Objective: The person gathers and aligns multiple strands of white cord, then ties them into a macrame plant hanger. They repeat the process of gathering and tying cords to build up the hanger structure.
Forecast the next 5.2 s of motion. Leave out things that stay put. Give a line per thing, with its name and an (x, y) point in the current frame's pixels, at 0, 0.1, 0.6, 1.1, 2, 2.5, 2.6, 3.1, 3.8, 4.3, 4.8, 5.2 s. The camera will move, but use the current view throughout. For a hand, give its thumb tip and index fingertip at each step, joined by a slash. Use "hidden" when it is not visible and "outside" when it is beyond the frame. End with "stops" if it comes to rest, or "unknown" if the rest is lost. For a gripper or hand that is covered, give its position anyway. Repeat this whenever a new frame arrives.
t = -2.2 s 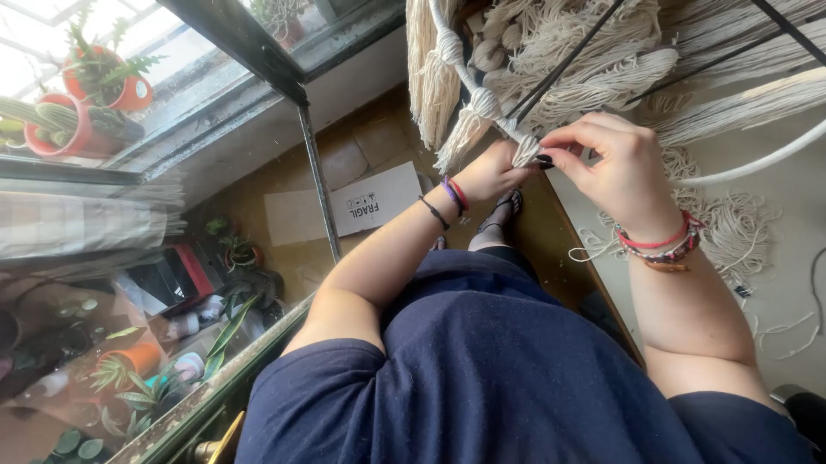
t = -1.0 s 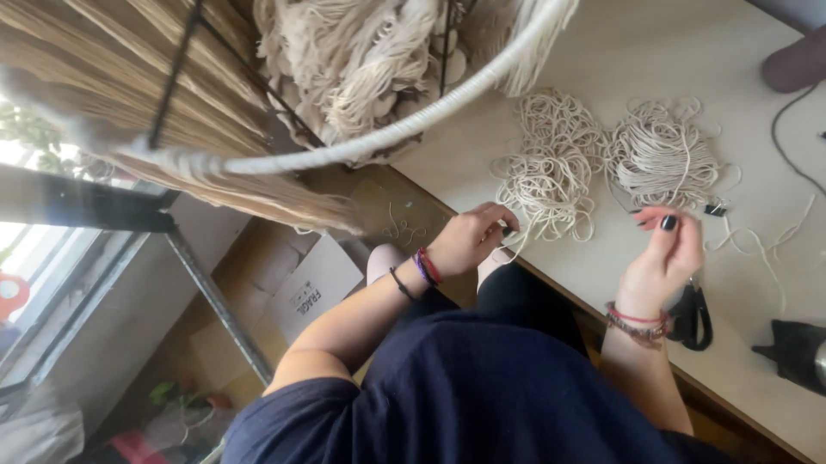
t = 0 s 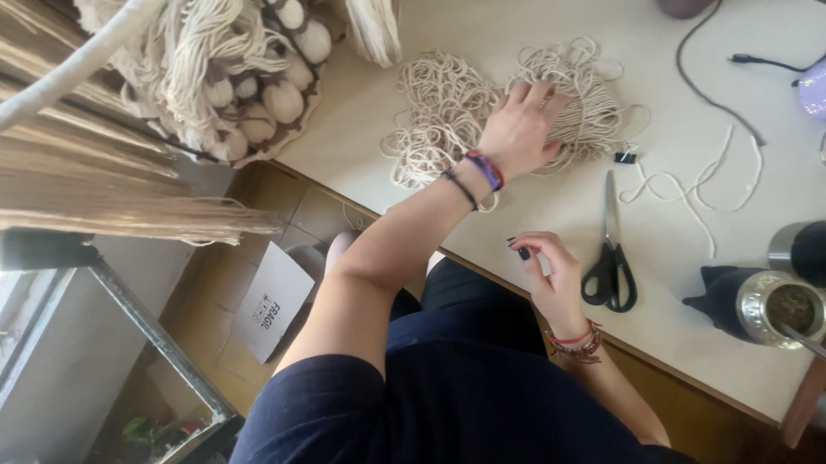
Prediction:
tangled pile of white cord: (432, 119) (432, 119) (432, 119) (444, 143) (429, 133) (389, 145) (389, 145) (378, 196) (376, 195) (309, 229) stops
looped pile of white cord: (574, 106) (567, 103) (542, 79) (526, 105) stops
gathered bunch of white cord strands: hidden hidden hidden hidden hidden (466, 227) (475, 214) (522, 224) (505, 255) (512, 349) (545, 269) (470, 217)
left hand: (559, 146)/(568, 96) (559, 139)/(567, 91) (525, 13)/(526, 29) (425, 127)/(439, 122) (447, 192)/(443, 196) (463, 230)/(465, 219) (452, 242)/(461, 191) (368, 79)/(391, 102) (386, 66)/(400, 78) (374, 261)/(365, 269) (492, 249)/(486, 241) (450, 230)/(453, 224)
right hand: (528, 249)/(514, 248) (523, 249)/(512, 248) (520, 259)/(509, 254) (510, 265)/(495, 261) (498, 261)/(493, 258) (462, 220)/(456, 219) (466, 215)/(455, 221) (564, 235)/(551, 234) (533, 264)/(544, 285) (546, 342)/(535, 365) (546, 273)/(536, 284) (482, 207)/(465, 216)

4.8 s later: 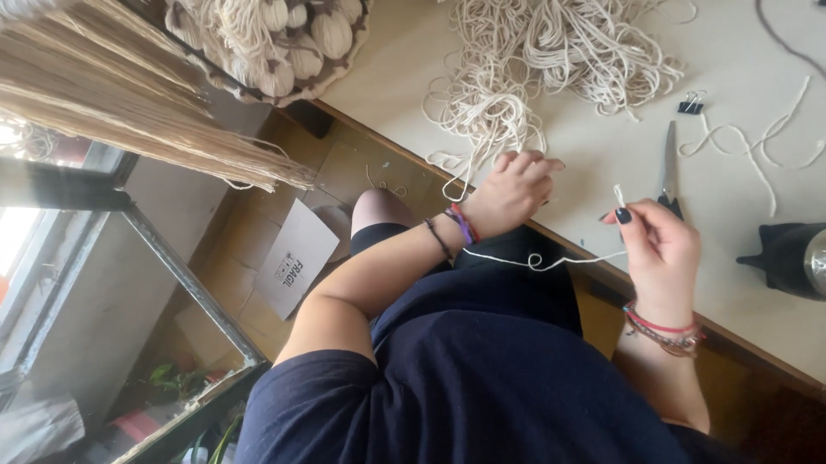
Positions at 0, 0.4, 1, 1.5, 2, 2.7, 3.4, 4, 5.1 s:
tangled pile of white cord: (487, 84) (487, 84) (487, 84) (492, 53) (487, 95) (493, 42) stops
gathered bunch of white cord strands: (621, 206) (562, 139) (578, 136) (621, 163) (566, 190) (578, 142) (554, 194) (553, 197) (680, 98)
left hand: (553, 196)/(546, 188) (551, 143)/(554, 139) (530, 150)/(569, 140) (510, 124)/(520, 124) outside/(493, 5) (584, 113)/(572, 118) (447, 191)/(443, 191) (538, 197)/(565, 199) (609, 110)/(613, 113)
right hand: (623, 210)/(610, 223) (568, 135)/(548, 145) (571, 145)/(553, 161) (620, 175)/(606, 180) (573, 201)/(563, 208) (584, 153)/(568, 167) (564, 202)/(549, 215) (549, 204)/(533, 212) (660, 115)/(642, 111)

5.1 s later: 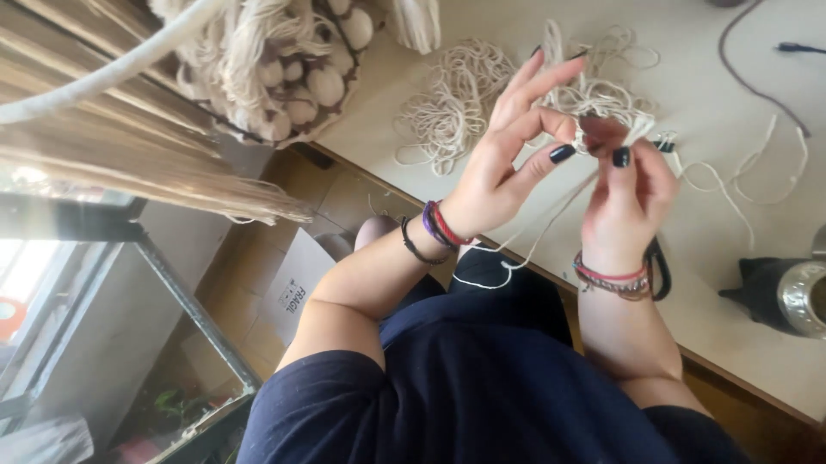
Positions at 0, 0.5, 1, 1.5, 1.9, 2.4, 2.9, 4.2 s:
looped pile of white cord: (594, 90) (594, 90) (546, 116) (555, 88) (547, 122) (538, 107) (544, 95) (544, 95)
gathered bunch of white cord strands: (632, 135) (552, 135) (669, 149) (607, 163) (598, 173) (586, 183) (582, 201) (557, 241)
left hand: (563, 149)/(572, 150) (527, 126)/(538, 134) (500, 51)/(499, 61) (592, 150)/(586, 161) (528, 80)/(545, 95) (531, 1)/(554, 9) (439, 74)/(457, 94) (545, 146)/(545, 144)
right hand: (619, 151)/(604, 146) (542, 152)/(531, 169) (668, 166)/(649, 170) (602, 172)/(587, 180) (600, 186)/(590, 192) (591, 194)/(578, 202) (592, 209)/(583, 237) (557, 245)/(545, 268)

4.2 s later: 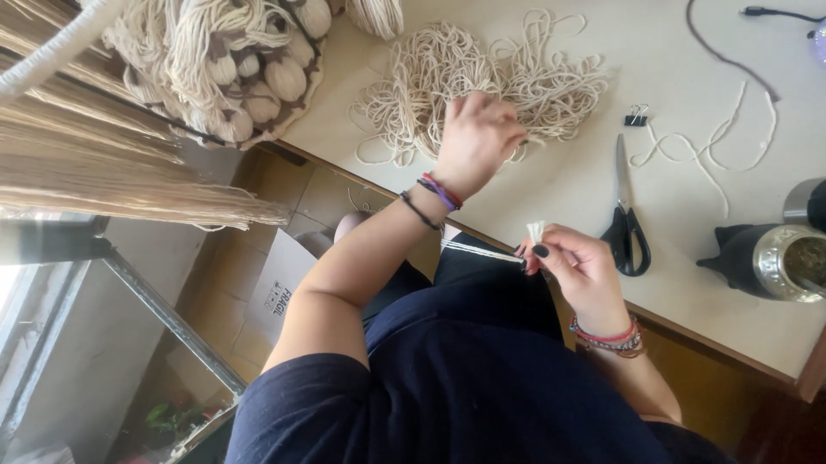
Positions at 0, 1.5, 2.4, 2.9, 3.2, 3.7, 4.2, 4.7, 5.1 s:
looped pile of white cord: (542, 93) (542, 93) (542, 93) (542, 93) (497, 123) (538, 69) (538, 69) (532, 100) (526, 99)
gathered bunch of white cord strands: (536, 237) (496, 125) (492, 116) (551, 108) (636, 123) (581, 138) (580, 142) (599, 157) (633, 191)
left hand: (519, 139)/(519, 136) (458, 106)/(458, 107) (470, 119)/(435, 50) (486, 136)/(523, 103) (477, 92)/(490, 103) (583, 119)/(547, 143) (563, 115)/(542, 133) (504, 104)/(509, 98) (445, 87)/(481, 56)
right hand: (536, 242)/(525, 265) (492, 139)/(483, 150) (488, 127)/(485, 149) (536, 127)/(521, 139) (633, 136)/(616, 151) (577, 145)/(563, 159) (581, 157)/(569, 164) (595, 170)/(581, 177) (626, 203)/(609, 204)

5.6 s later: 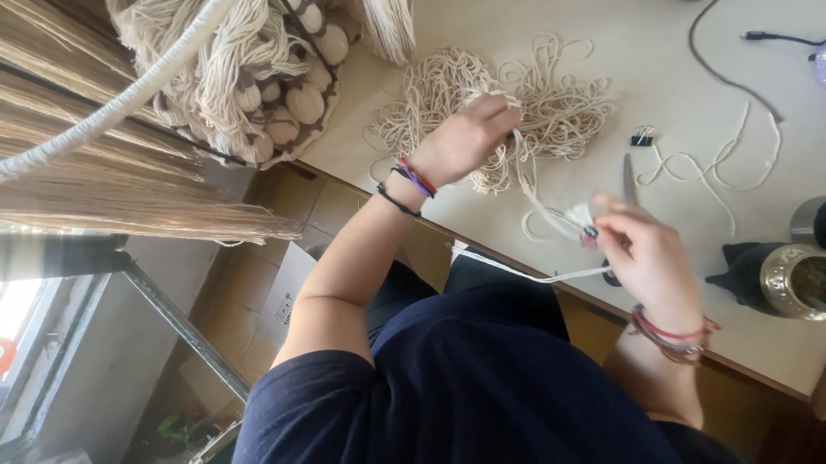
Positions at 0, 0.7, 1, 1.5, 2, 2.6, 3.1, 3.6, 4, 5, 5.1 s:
looped pile of white cord: (542, 119) (541, 123) (531, 116) (539, 116) (537, 114) (542, 120) (522, 125) (525, 126) (507, 141) stops
gathered bunch of white cord strands: (581, 219) (590, 189) (663, 199) (634, 185) (632, 180) (601, 180) (642, 168) (654, 189) (646, 208) (581, 233) (578, 229)
left hand: (504, 129)/(510, 133) (502, 115)/(520, 107) (496, 74)/(518, 66) (544, 175)/(558, 169) (537, 192)/(549, 191) (507, 135)/(537, 140) (489, 124)/(515, 115) (483, 130)/(495, 104) (568, 213)/(592, 178) (531, 261)/(562, 250) (495, 240)/(513, 243)
right hand: (599, 236)/(591, 230) (591, 201)/(577, 213) (657, 214)/(643, 213) (630, 204)/(618, 203) (626, 197)/(613, 202) (602, 193)/(587, 195) (638, 183)/(625, 192) (648, 202)/(630, 219) (643, 221)/(626, 236) (583, 245)/(565, 250) (579, 239)/(564, 248)

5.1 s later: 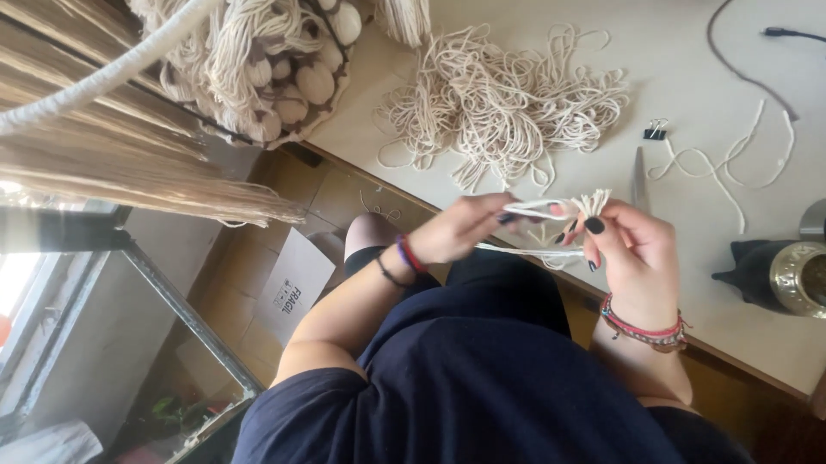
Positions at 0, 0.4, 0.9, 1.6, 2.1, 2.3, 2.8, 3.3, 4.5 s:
gathered bunch of white cord strands: (590, 208) (646, 206) (655, 222) (630, 206) (619, 203) (611, 190) (612, 25) (596, 34) (771, 111)
left hand: (504, 217)/(522, 222) (425, 223)/(419, 214) (456, 158)/(464, 165) (486, 163)/(475, 175) (495, 176)/(492, 178) (496, 169)/(495, 168) (559, 38)/(568, 35) (562, 31)/(572, 25) (571, 199)/(611, 152)
right hand: (591, 216)/(574, 226) (632, 218)/(617, 228) (641, 232)/(627, 240) (614, 219)/(603, 225) (605, 213)/(595, 220) (599, 198)/(585, 203) (598, 49)/(580, 73) (574, 55)/(560, 84) (750, 118)/(720, 134)

